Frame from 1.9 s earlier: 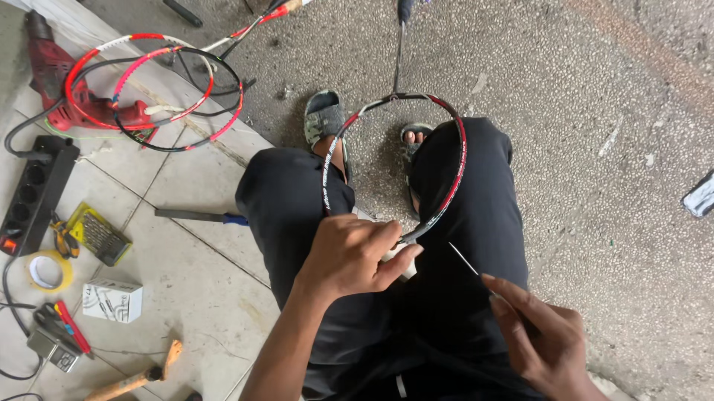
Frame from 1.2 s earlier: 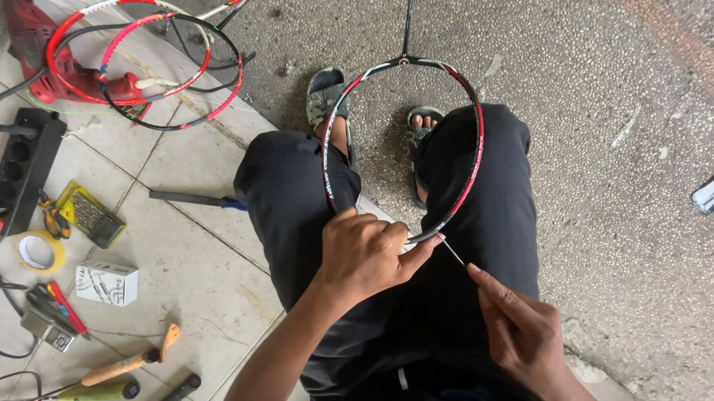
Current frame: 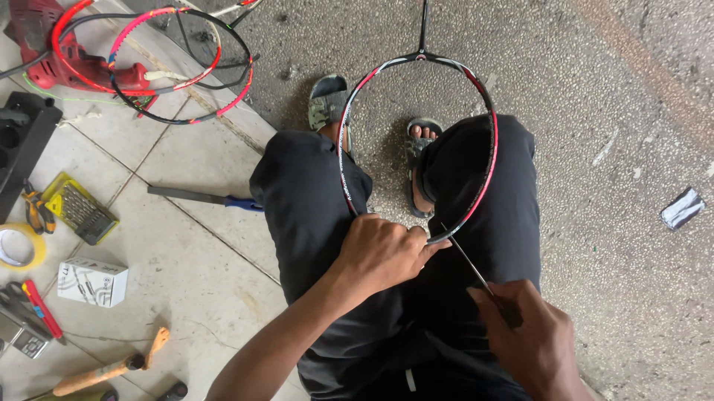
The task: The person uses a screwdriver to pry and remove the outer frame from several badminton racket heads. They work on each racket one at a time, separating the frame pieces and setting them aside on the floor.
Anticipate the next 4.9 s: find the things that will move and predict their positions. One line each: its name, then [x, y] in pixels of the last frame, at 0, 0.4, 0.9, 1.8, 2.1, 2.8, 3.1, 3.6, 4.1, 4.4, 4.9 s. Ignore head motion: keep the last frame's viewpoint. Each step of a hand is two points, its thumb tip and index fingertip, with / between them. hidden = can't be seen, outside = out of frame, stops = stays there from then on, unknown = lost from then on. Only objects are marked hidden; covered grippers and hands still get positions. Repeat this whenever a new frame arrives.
black, red and white badminton racket: [421, 56] [418, 50] [420, 70] [411, 46] [409, 46] [396, 46] [426, 87] [417, 69] [402, 41] [398, 44] [399, 33]
thin metal screwdriver: [483, 283] [492, 296] [483, 271] [466, 259] [477, 278] [510, 289] [511, 282] [487, 272] [467, 272] [475, 263] [487, 279]
left hand: [447, 245]/[407, 249] [448, 236]/[407, 242] [457, 230]/[415, 233] [445, 234]/[413, 239] [446, 234]/[411, 239] [451, 214]/[411, 227] [467, 220]/[419, 226] [461, 231]/[419, 236] [449, 233]/[417, 241] [449, 232]/[425, 237] [443, 217]/[420, 218]
right hand: [476, 299]/[492, 297] [502, 300]/[496, 340] [496, 297]/[486, 269] [474, 280]/[465, 258] [469, 291]/[487, 290] [509, 305]/[509, 319] [513, 304]/[513, 271] [501, 298]/[491, 273] [476, 280]/[461, 261] [487, 271]/[469, 257] [500, 283]/[484, 302]

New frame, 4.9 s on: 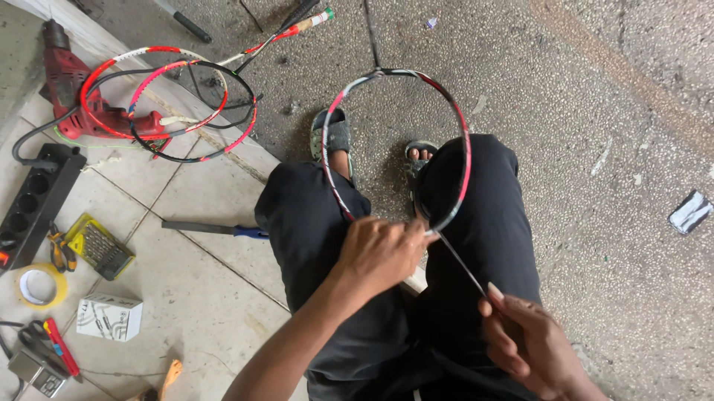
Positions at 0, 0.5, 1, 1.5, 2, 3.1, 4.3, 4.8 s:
black, red and white badminton racket: [378, 71] [381, 104] [379, 82] [377, 74] [378, 73] [436, 143] [478, 364] [492, 368]
thin metal screwdriver: [482, 291] [479, 271] [468, 279] [459, 273] [468, 285] [511, 239] [535, 222] [586, 241]
left hand: [434, 233]/[413, 235] [444, 225]/[411, 233] [440, 242]/[421, 219] [436, 242]/[416, 248] [437, 240]/[416, 247] [428, 272]/[386, 274] [280, 152]/[319, 226] [348, 290]/[332, 257]
right hand: [495, 294]/[481, 313] [490, 298]/[481, 270] [477, 303]/[465, 275] [466, 290]/[456, 271] [458, 303]/[474, 294] [501, 202]/[482, 203] [486, 215]/[474, 185] [524, 229]/[506, 199]

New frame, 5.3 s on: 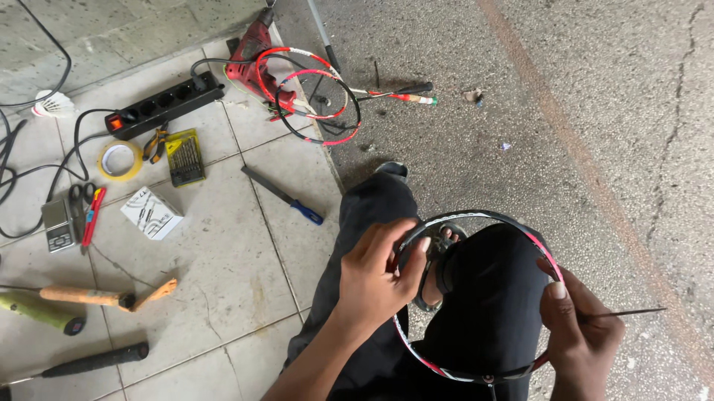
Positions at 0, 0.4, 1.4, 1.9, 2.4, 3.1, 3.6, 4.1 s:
black, red and white badminton racket: [489, 380] outside [471, 184] [460, 187] [458, 189] [473, 196] [474, 193] [550, 308]
thin metal screwdriver: [608, 315] [644, 276] [601, 245] [598, 248] [595, 256] [590, 267] [591, 265] [643, 317]
left hand: [422, 242]/[413, 226] [424, 207]/[418, 207] [506, 263]/[486, 258] [522, 295]/[462, 252] [521, 299]/[464, 261] [505, 291]/[449, 262] [504, 291]/[451, 261] [431, 215]/[423, 211]
right hand: [556, 287]/[549, 262] [569, 263]/[549, 239] [561, 213]/[556, 199] [555, 214]/[545, 201] [551, 219]/[543, 207] [556, 225]/[555, 214] [556, 222]/[557, 212] [627, 251]/[645, 223]

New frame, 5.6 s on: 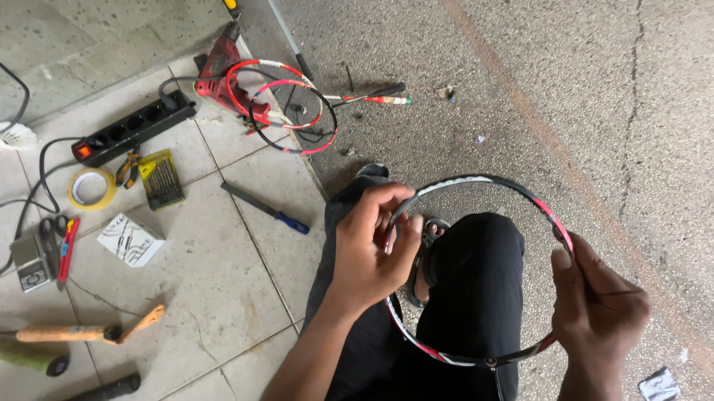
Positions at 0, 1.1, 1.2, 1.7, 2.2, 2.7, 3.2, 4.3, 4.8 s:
black, red and white badminton racket: [491, 362] [507, 255] [512, 235] [525, 248] [531, 299] [503, 381] [494, 370] [497, 376] [477, 371]
thin metal screwdriver: [608, 294] [613, 252] [608, 257] [632, 293] [641, 298] hidden hidden hidden hidden
left hand: [419, 218]/[412, 198] [483, 231]/[453, 238] [498, 248]/[459, 254] [524, 281]/[476, 277] [530, 326]/[507, 240] [422, 256]/[452, 220] [388, 298]/[458, 248] [406, 300]/[449, 268] [373, 286]/[439, 256]
right hand: [561, 254]/[578, 236] [580, 200]/[581, 200] [596, 204]/[587, 193] [615, 232]/[596, 219] [620, 244]/[630, 226] [585, 274]/[601, 252] [568, 311]/[574, 301] [578, 299]/[585, 276] [490, 310]/[476, 282]

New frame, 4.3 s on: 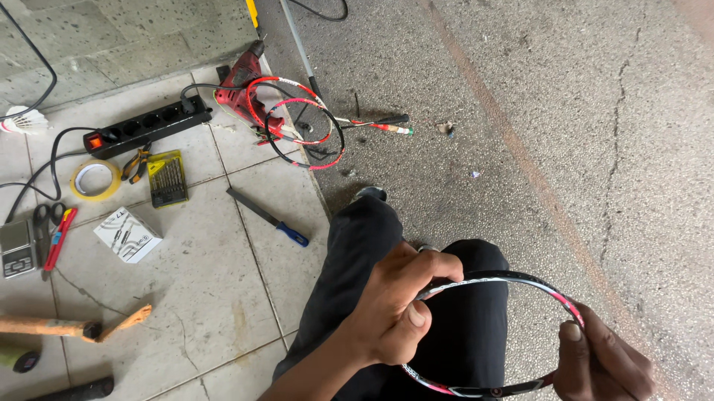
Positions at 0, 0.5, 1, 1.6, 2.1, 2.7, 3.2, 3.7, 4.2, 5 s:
black, red and white badminton racket: [495, 392] [484, 377] [490, 372] [494, 363] [590, 345] [605, 312] [587, 299] [577, 296] [577, 293] [583, 299]
thin metal screwdriver: hidden hidden hidden hidden [570, 290] [591, 249] [556, 270] [553, 273] [553, 268] [550, 336]
left hand: [424, 304]/[458, 282] [396, 287]/[448, 272] [395, 278]/[444, 264] [393, 262]/[437, 258] [512, 170]/[531, 199] [521, 148]/[539, 179] [500, 158]/[524, 187] [499, 160]/[523, 190] [494, 152]/[523, 184] [493, 199]/[562, 223]
right hand: [569, 327]/[576, 306] [492, 327]/[478, 300] [452, 314]/[447, 268] [453, 301]/[460, 258] [538, 243]/[559, 209] [570, 212]/[589, 183] [535, 224]/[530, 196] [528, 227]/[530, 199] [525, 223]/[517, 198] [531, 277]/[532, 253]

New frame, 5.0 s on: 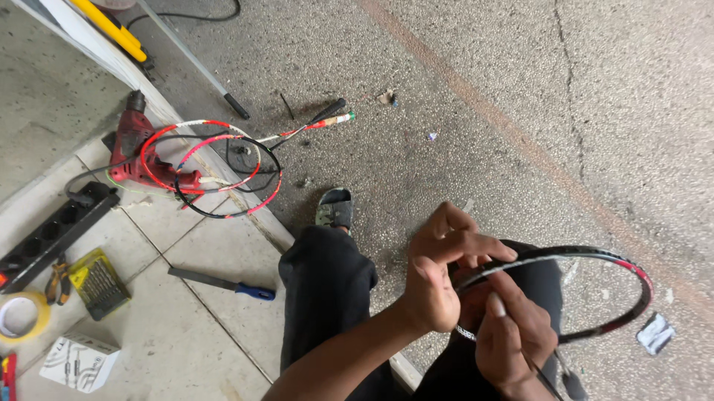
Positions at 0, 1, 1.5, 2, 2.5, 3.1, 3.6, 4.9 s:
black, red and white badminton racket: [554, 341] [519, 334] [535, 323] [414, 201] [382, 243] [404, 249] [408, 239] [371, 216]
thin metal screwdriver: [535, 371] [517, 353] [447, 311] [486, 343] [525, 375] [519, 394] [515, 393] [488, 389]
left hand: [412, 274]/[507, 257] [387, 245]/[476, 236] [418, 243]/[439, 210] [460, 272]/[469, 253] [473, 329]/[472, 318] [485, 353]/[483, 342] [487, 351]/[484, 341] [465, 350]/[444, 354]
right hand: [499, 300]/[493, 268] [468, 298]/[457, 262] [410, 291]/[427, 243] [490, 309]/[519, 277] outside/[528, 376] outside/[527, 397] outside/[523, 394] outside/[480, 379]

